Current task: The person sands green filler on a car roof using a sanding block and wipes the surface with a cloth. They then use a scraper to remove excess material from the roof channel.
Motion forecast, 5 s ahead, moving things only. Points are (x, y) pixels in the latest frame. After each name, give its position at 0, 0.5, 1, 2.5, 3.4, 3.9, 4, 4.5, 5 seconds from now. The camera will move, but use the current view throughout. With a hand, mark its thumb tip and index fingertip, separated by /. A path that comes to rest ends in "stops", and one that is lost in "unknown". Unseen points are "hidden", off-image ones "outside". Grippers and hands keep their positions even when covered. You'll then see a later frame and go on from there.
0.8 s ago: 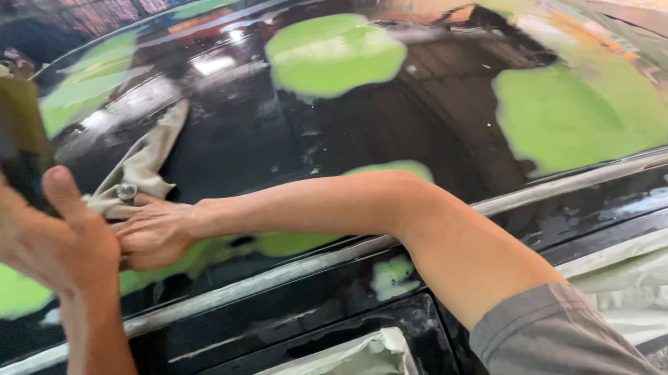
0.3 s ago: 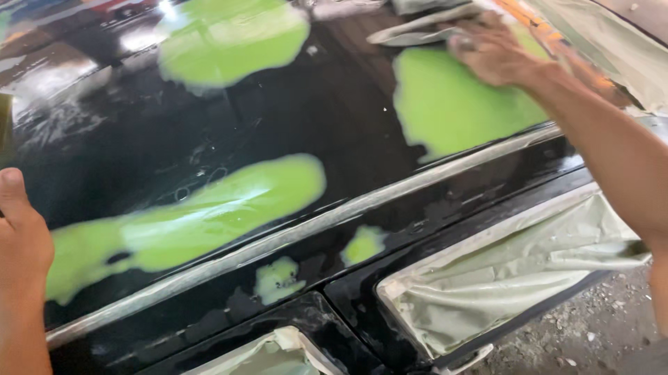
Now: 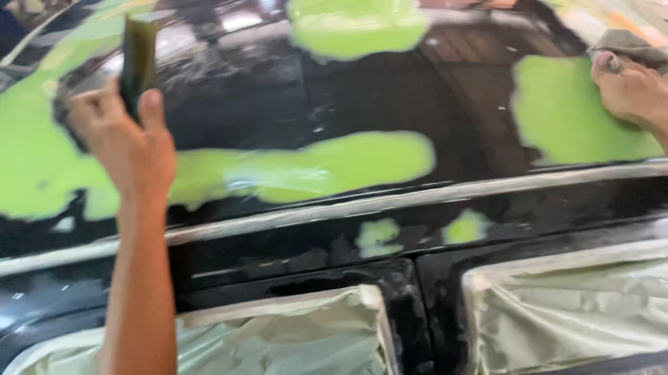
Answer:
grey wiping cloth: (629, 48) (203, 113) (353, 148) (160, 197) (109, 268) (237, 284) (200, 249) outside (140, 205)
sanding block with yellow sandpaper: (138, 60) (70, 86) (210, 86) (69, 180) (53, 185) outside outside outside (102, 179)
left hand: (152, 104)/(116, 86) (48, 131)/(5, 100) (215, 137)/(186, 101) (9, 260)/outside outside outside outside outside outside
right hand: (608, 76)/(608, 74) (115, 195)/(109, 159) (406, 176)/(404, 174) (94, 293)/(87, 245) (132, 291)/(86, 259) (216, 241)/(220, 224) (182, 242)/(185, 226) outside (149, 213)/(152, 206)

